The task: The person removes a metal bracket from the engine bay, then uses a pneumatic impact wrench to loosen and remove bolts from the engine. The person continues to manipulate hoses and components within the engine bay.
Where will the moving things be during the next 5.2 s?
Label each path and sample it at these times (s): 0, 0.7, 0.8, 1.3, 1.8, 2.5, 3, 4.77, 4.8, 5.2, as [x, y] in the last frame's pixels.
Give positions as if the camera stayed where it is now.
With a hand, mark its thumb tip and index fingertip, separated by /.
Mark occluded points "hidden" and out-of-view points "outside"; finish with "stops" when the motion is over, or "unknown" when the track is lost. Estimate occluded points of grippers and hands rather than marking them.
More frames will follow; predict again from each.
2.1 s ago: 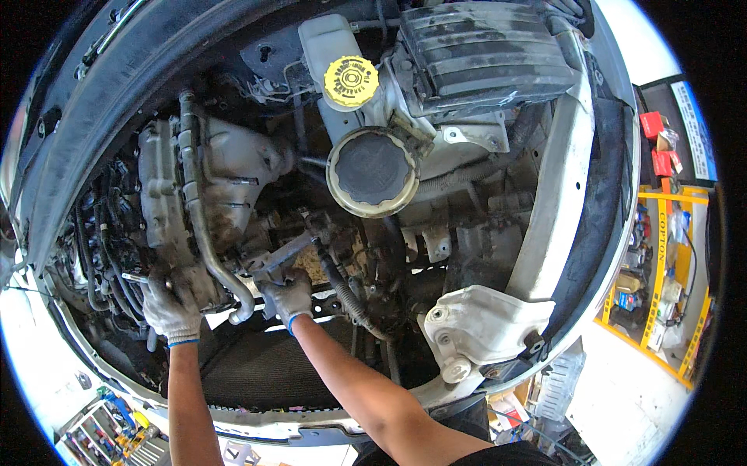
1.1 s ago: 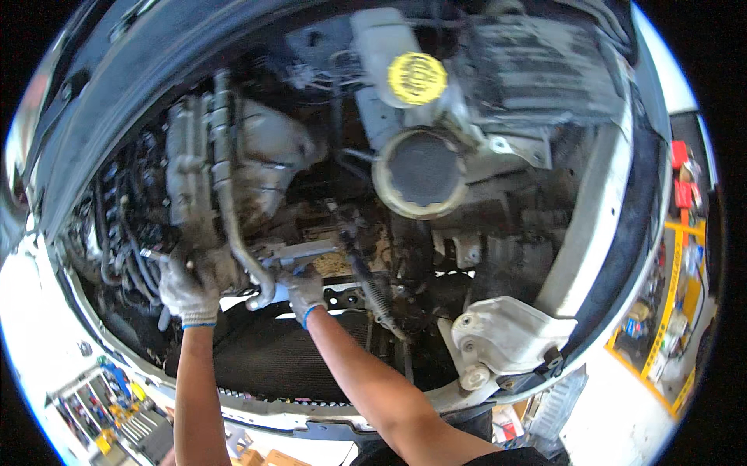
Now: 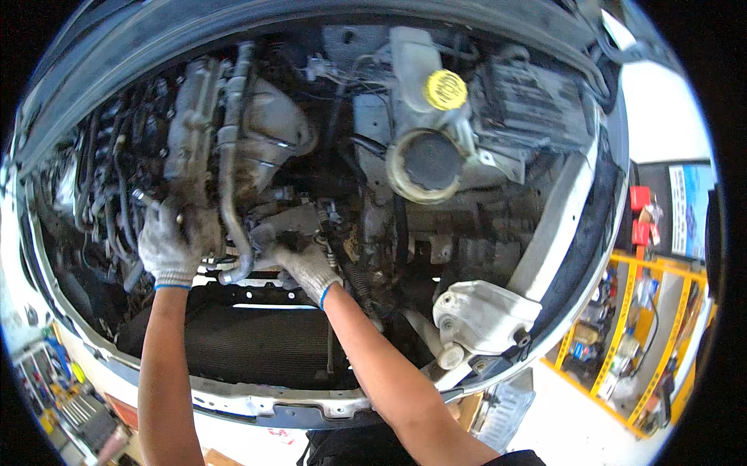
gray cast metal bracket: [286, 224] [273, 231] [265, 234] [259, 234] [272, 200] [249, 191] [264, 201] [279, 204] [278, 205] [296, 192]
chrome ratchet wrench: [147, 199] [143, 204] [144, 204] [140, 206] [139, 205] [146, 209] [168, 203] [172, 193] [173, 194] [187, 180]
left hand: [188, 219]/[170, 200] [183, 213]/[170, 198] [184, 213]/[170, 198] [184, 213]/[171, 197] [182, 212]/[168, 197] [190, 219]/[172, 208] [204, 222]/[189, 205] [205, 213]/[190, 203] [205, 211]/[192, 202] [209, 214]/[203, 198]
right hand: [268, 253]/[280, 252] [279, 217]/[289, 205] [276, 215]/[284, 212] [270, 194]/[268, 187] [279, 191]/[284, 193] [250, 185]/[263, 189] [255, 184]/[267, 177] [269, 167]/[269, 157] [272, 167]/[269, 153] [280, 153]/[280, 145]

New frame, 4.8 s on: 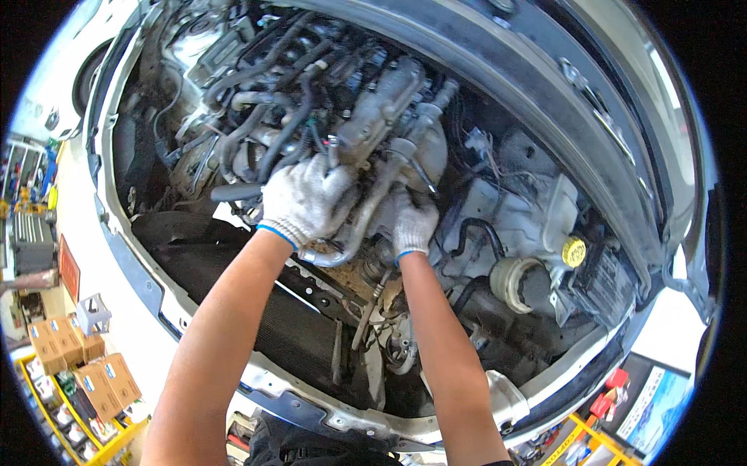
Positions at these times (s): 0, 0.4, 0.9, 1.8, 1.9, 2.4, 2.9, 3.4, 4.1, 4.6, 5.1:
gray cast metal bracket: [383, 224] [403, 225] [407, 232] [417, 243] [435, 255] [385, 253] [341, 252] [365, 255] [382, 272] [383, 277] [391, 268]
chrome ratchet wrench: [333, 155] [355, 156] [365, 154] [324, 155] [330, 154] [316, 277] [350, 336] [314, 263] [366, 339] [369, 343] [376, 336]
long silver bolt: hidden hidden hidden [610, 133] [610, 133] [610, 133] [610, 133] [599, 134] [428, 285] [425, 289] [420, 261]
left hand: [351, 194]/[345, 178] [353, 200]/[357, 182] [362, 197]/[361, 180] [336, 199]/[332, 179] [344, 202]/[335, 185] [360, 308]/[375, 282] [298, 266]/[355, 246] [343, 267]/[377, 267] [375, 287]/[388, 286] [377, 292]/[388, 291] [388, 280]/[396, 285]
right hand: [400, 192]/[405, 179] [415, 187]/[417, 180] [418, 188]/[421, 178] [439, 239]/[447, 245] [466, 246]/[472, 251] [428, 272]/[457, 257] [560, 224]/[571, 187] [622, 168]/[619, 151] [432, 313]/[444, 300] [427, 316]/[438, 302] [421, 266]/[421, 258]

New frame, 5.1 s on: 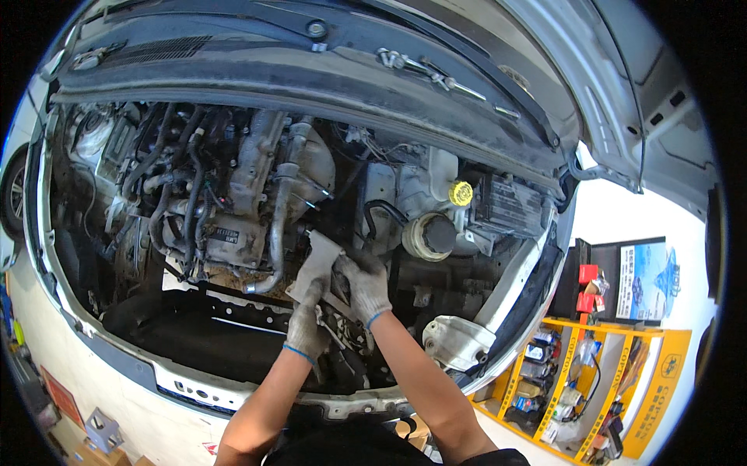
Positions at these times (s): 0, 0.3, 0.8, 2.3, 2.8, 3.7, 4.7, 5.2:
gray cast metal bracket: [317, 270] [305, 250] [289, 238] [311, 227] [309, 227] [304, 229] [311, 229] [310, 229]
chrome ratchet wrench: [330, 330] [321, 307] [305, 299] [331, 296] [326, 294] [325, 287] stops
long silver bolt: [340, 255] [323, 232] [297, 208] [326, 200] [318, 198] [312, 195] [320, 191] [320, 190]
left hand: [318, 281]/[328, 282] [306, 259]/[321, 263] [296, 256]/[300, 258] [315, 262]/[314, 250] [303, 249]/[311, 252] [302, 247]/[309, 245] stops
right hand: [342, 259]/[340, 252] [327, 235]/[326, 232] [309, 221]/[304, 221] [324, 210]/[325, 204] [317, 206]/[317, 200] [310, 202]/[312, 194] [313, 206]/[324, 202] [315, 212]/[321, 200]

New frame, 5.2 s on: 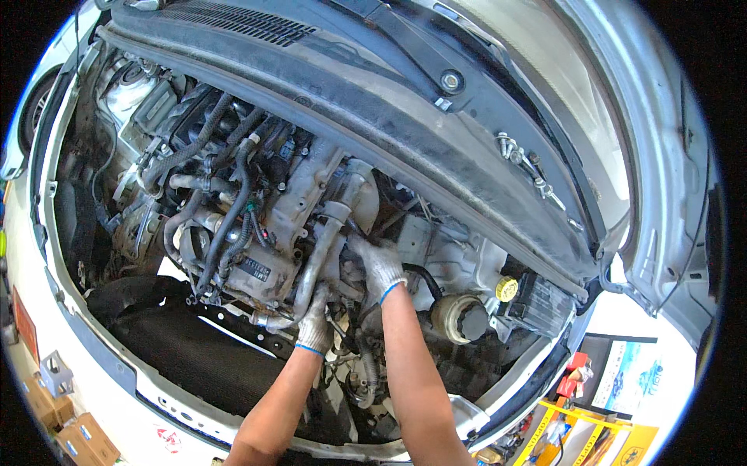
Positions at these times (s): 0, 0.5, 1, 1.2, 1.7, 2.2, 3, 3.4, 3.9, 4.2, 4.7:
gray cast metal bracket: [335, 268] [336, 269] [333, 264] [331, 266] [328, 264] [327, 267] [320, 265] [319, 264] [324, 265] [319, 265] [303, 262]
chrome ratchet wrench: [335, 326] [336, 325] [334, 326] [333, 324] [332, 325] [330, 325] [326, 321] [324, 320] [327, 320] [323, 322] [311, 320]
long silver bolt: [356, 231] [356, 232] [352, 227] [351, 230] [349, 232] [349, 231] [337, 234] [338, 234] [349, 250] stops
long silver bolt: [554, 199] [554, 199] [554, 199] [554, 199] [554, 199] [554, 199] [554, 199] [554, 199] [545, 189] [445, 246] [351, 293]
left hand: [322, 288]/[327, 282] [323, 288]/[327, 284] [318, 285]/[326, 282] [317, 286]/[327, 283] [315, 284]/[328, 282] [313, 284]/[327, 281] [309, 280]/[325, 277] [309, 281]/[326, 278] [323, 287]/[328, 285] [321, 291]/[323, 288] [307, 288]/[313, 282]
right hand: [347, 253]/[354, 240] [351, 239]/[351, 249] [361, 255]/[355, 235] [353, 252]/[346, 235] [347, 252]/[344, 232] [340, 241]/[351, 241] [337, 238]/[337, 231] [327, 236]/[334, 233] [559, 198]/[552, 178] [567, 237]/[572, 199] [367, 297]/[370, 293]

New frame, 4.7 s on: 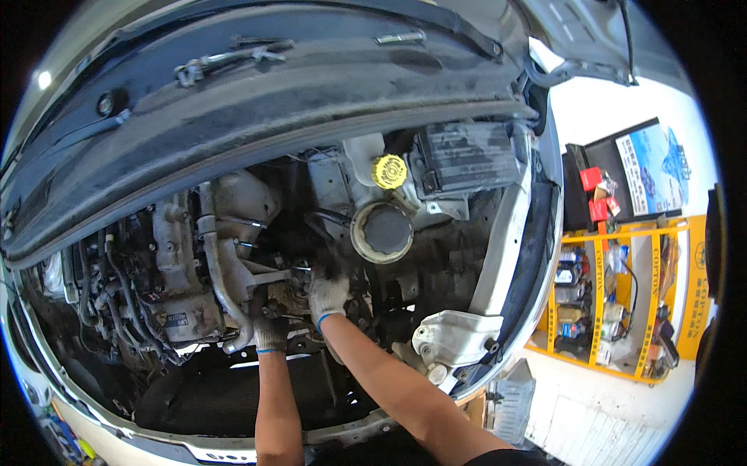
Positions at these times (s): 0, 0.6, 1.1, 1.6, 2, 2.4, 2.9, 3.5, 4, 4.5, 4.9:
gray cast metal bracket: [243, 274] [238, 271] [276, 261] [286, 250] [270, 260] [265, 259] [266, 255] [251, 270] [238, 273] [258, 272] [276, 261]
long silver bolt: [301, 268] [256, 294] [278, 280] [289, 267] [280, 278] [270, 284] [272, 281] [272, 289] [263, 293] [274, 289] [292, 278]
left hand: [260, 292]/[264, 282] [243, 299]/[256, 289] [261, 289]/[273, 278] [264, 282]/[269, 268] [254, 290]/[261, 278] [257, 290]/[268, 280] [257, 286]/[268, 275] [249, 296]/[263, 287] [236, 298]/[253, 297] [249, 298]/[263, 287] [254, 291]/[260, 278]
right hand: [314, 262]/[321, 255] [269, 290]/[265, 289] [283, 284]/[290, 284] [288, 273]/[289, 268] [282, 280]/[285, 270] [276, 284]/[278, 276] [276, 275]/[278, 271] [287, 285]/[291, 280] [276, 290]/[274, 284] [285, 286]/[286, 283] [298, 278]/[293, 277]

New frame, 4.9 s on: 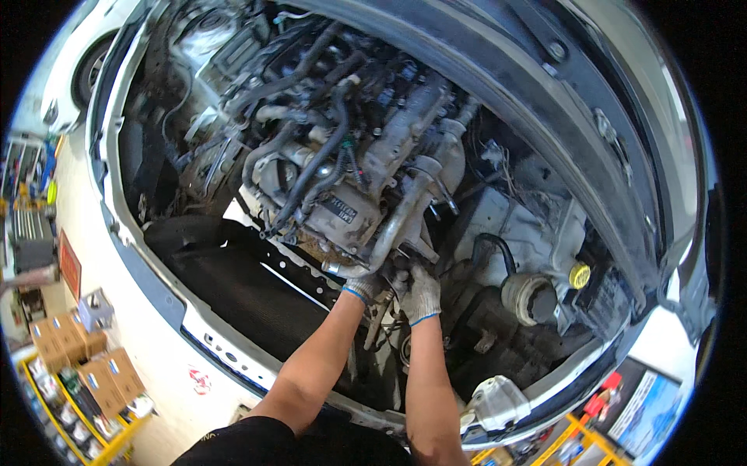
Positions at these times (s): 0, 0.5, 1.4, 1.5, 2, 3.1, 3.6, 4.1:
gray cast metal bracket: [414, 235] [414, 235] [395, 224] [398, 221] [396, 220] [400, 227] [411, 231] [411, 231]
chrome ratchet wrench: hidden hidden hidden hidden hidden hidden [332, 304] [316, 336]
long silver bolt: [403, 255] [401, 256] [376, 243] [370, 236] [369, 237] hidden hidden hidden
left hand: [370, 237]/[381, 231] [379, 238]/[387, 231] [344, 229]/[358, 228] [346, 227]/[360, 225] [344, 222]/[356, 220] [346, 229]/[364, 228] [330, 249]/[351, 255] [300, 273]/[309, 285]
right hand: [411, 261]/[405, 255] [394, 253]/[402, 242] [386, 240]/[382, 233] [375, 237]/[376, 232] [376, 234]/[370, 237] [385, 237]/[379, 236] [367, 236]/[364, 243] [638, 232]/[640, 218]

